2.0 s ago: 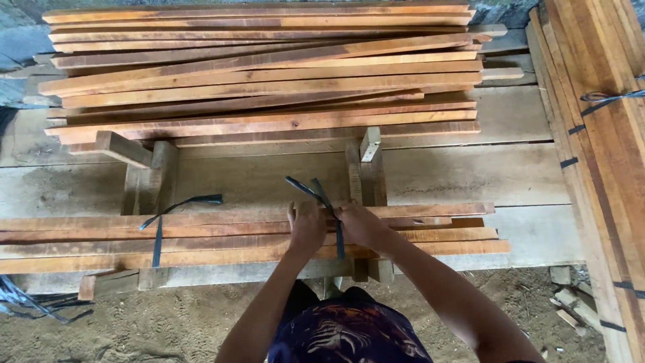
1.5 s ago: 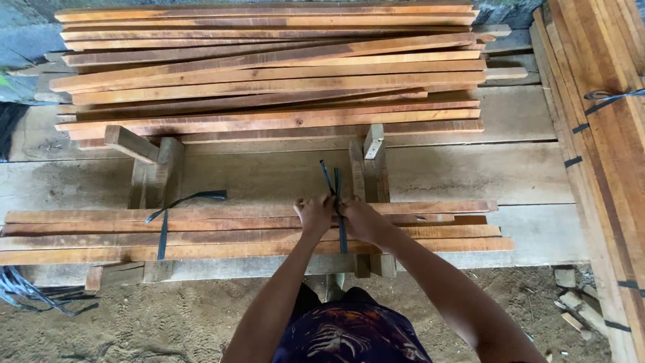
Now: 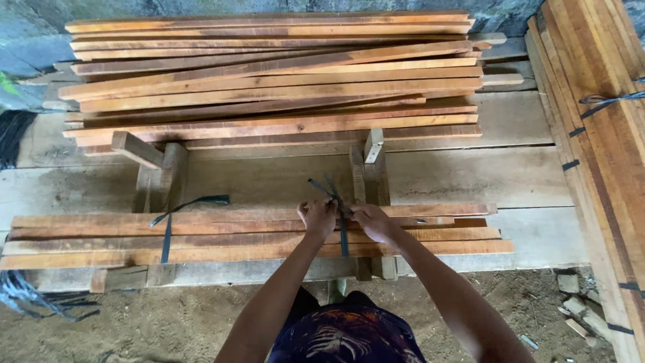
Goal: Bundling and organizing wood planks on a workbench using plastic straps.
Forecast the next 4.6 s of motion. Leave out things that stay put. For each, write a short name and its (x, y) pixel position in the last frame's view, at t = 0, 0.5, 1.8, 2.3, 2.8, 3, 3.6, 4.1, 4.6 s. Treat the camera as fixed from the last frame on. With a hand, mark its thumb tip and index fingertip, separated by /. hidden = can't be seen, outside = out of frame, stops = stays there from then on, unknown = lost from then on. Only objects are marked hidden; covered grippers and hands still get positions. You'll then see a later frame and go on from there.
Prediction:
left hand: (333, 200)/(334, 214) (340, 203)/(331, 195) (338, 206)/(335, 200) (337, 201)/(327, 207) (334, 206)/(321, 205) (333, 206)/(324, 205) (335, 210)/(333, 207) (338, 208)/(335, 208) (333, 208)/(327, 211)
right hand: (357, 209)/(347, 212) (360, 204)/(357, 182) (341, 209)/(335, 197) (340, 212)/(334, 199) (339, 205)/(338, 203) (337, 203)/(337, 201) (339, 198)/(340, 206) (341, 204)/(339, 209) (337, 205)/(336, 202)

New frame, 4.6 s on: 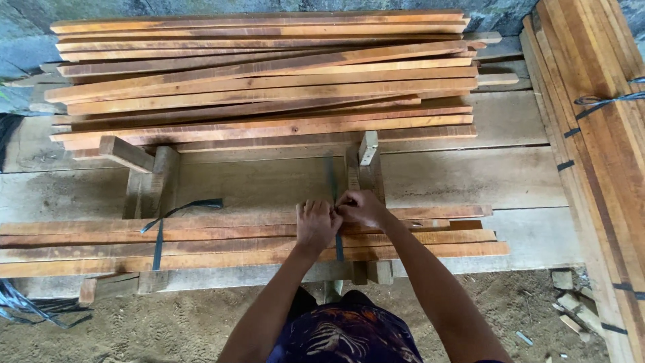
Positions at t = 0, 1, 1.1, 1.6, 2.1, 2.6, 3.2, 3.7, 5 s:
black plastic strap: (337, 214) (338, 214) (337, 215) (335, 221) (338, 222) (337, 221) (335, 223) (332, 253) (332, 253)
left hand: (334, 213)/(328, 215) (345, 222)/(328, 213) (347, 222)/(330, 214) (329, 215)/(331, 220) (333, 217)/(329, 231) (334, 218)/(331, 230) (328, 217)/(328, 230) (287, 221)/(286, 212) (198, 240)/(202, 221)
right hand: (339, 210)/(338, 206) (339, 193)/(339, 197) (338, 193)/(339, 197) (334, 194)/(343, 206) (340, 193)/(346, 199) (339, 193)/(343, 199) (338, 189)/(343, 194) (328, 190)/(332, 200) (334, 244)/(316, 213)

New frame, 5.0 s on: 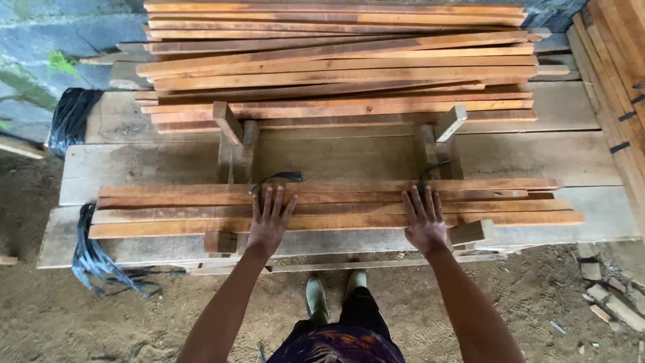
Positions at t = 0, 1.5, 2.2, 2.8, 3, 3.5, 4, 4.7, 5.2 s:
strapped bundle of wood planks: (336, 208) (334, 173) (334, 174) (342, 173) (332, 171) (336, 175) (344, 171) (354, 174) (356, 171)
black plastic strap: (427, 176) (433, 168) (439, 168) (437, 166) (427, 167) (418, 175) (414, 169) hidden hidden
left hand: (282, 217)/(297, 195) (311, 180)/(305, 154) (291, 185)/(288, 160) (299, 183)/(295, 157) (325, 182)/(327, 154) (376, 186)/(375, 160) (426, 188)/(418, 157) (444, 185)/(454, 156) (445, 184)/(457, 156)
right hand: (412, 223)/(403, 192) (361, 180)/(369, 152) (379, 185)/(387, 166) (377, 184)/(388, 163) (372, 182)/(379, 163) (426, 187)/(424, 161) (510, 186)/(511, 162) (513, 189)/(512, 161) (510, 187)/(520, 164)

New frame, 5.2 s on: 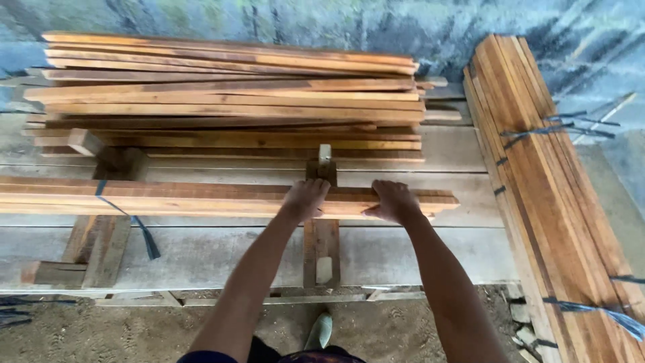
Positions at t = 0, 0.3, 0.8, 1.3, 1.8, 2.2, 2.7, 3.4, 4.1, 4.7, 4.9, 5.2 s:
strapped bundle of wood planks: (204, 200) (199, 200) (203, 201) (206, 202) (202, 201) (200, 202) (201, 204) (191, 206) (137, 212) (152, 211) stops
black plastic strap: hidden hidden (319, 191) (295, 195) (289, 196) (285, 197) (266, 195) (240, 199) (174, 206) (191, 206) stops
left hand: (316, 211)/(324, 184) (303, 206)/(313, 178) (164, 215)/(161, 184) (161, 215)/(158, 188) (157, 214)/(153, 189) (159, 212)/(157, 187) (100, 217)/(96, 179) (53, 221)/(51, 192) outside outside outside outside
right hand: (366, 215)/(376, 193) (368, 212)/(375, 188) (270, 223)/(279, 184) (233, 214)/(238, 188) (232, 211)/(237, 188) (226, 213)/(235, 189) (153, 218)/(168, 188) (109, 220)/(114, 191) (39, 219)/(88, 196) (32, 219)/(85, 193) (28, 219)/(82, 193) (19, 220)/(77, 195)

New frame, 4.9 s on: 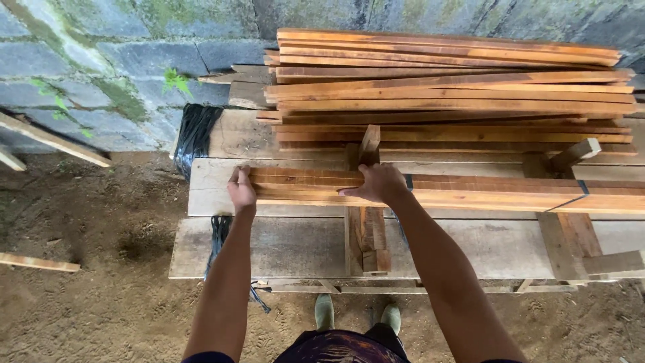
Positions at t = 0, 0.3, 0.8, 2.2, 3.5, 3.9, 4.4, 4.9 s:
black plastic strap: (582, 190) (582, 189) (584, 190) (588, 188) (575, 188) (584, 195) (560, 191) (558, 195)
left hand: (246, 164)/(252, 170) (247, 169)/(252, 172) (291, 171)/(285, 170) (417, 198)/(402, 172) (437, 200)/(432, 178) (441, 212)/(433, 185) (434, 196)/(431, 170) (436, 196)/(429, 170)
right hand: (343, 195)/(364, 174) (342, 195)/(364, 175) (341, 196)/(363, 175) (516, 205)/(516, 181) (515, 199)/(509, 179) (523, 210)/(516, 189) (509, 196)/(516, 171) (501, 202)/(510, 174)

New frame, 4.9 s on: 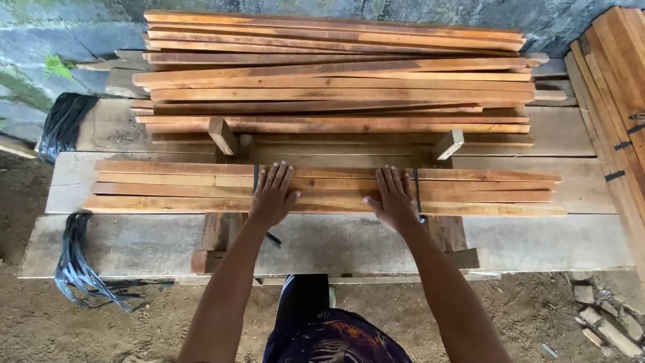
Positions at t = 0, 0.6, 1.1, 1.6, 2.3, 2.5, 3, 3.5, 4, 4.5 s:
strapped bundle of wood planks: (329, 190) (330, 189) (330, 186) (331, 163) (326, 158) (326, 159) (329, 157) (330, 156) (329, 156) (334, 158)
black plastic strap: (417, 194) (419, 197) (424, 197) (450, 151) (439, 149) stops
left hand: (299, 194)/(292, 168) (283, 198)/(296, 173) (281, 204)/(296, 171) (277, 165)/(285, 140) (283, 146)/(284, 135) (282, 153)/(284, 138) (286, 173)/(291, 138) (302, 153)/(310, 138) (304, 150)/(309, 139) (311, 174)/(313, 139)
right hand: (365, 201)/(377, 171) (386, 204)/(375, 173) (386, 206)/(376, 171) (397, 169)/(394, 148) (387, 175)/(388, 139) (389, 172)/(391, 143) (392, 175)/(391, 141) (372, 168)/(390, 141) (373, 173)/(388, 143) (379, 173)/(391, 143)

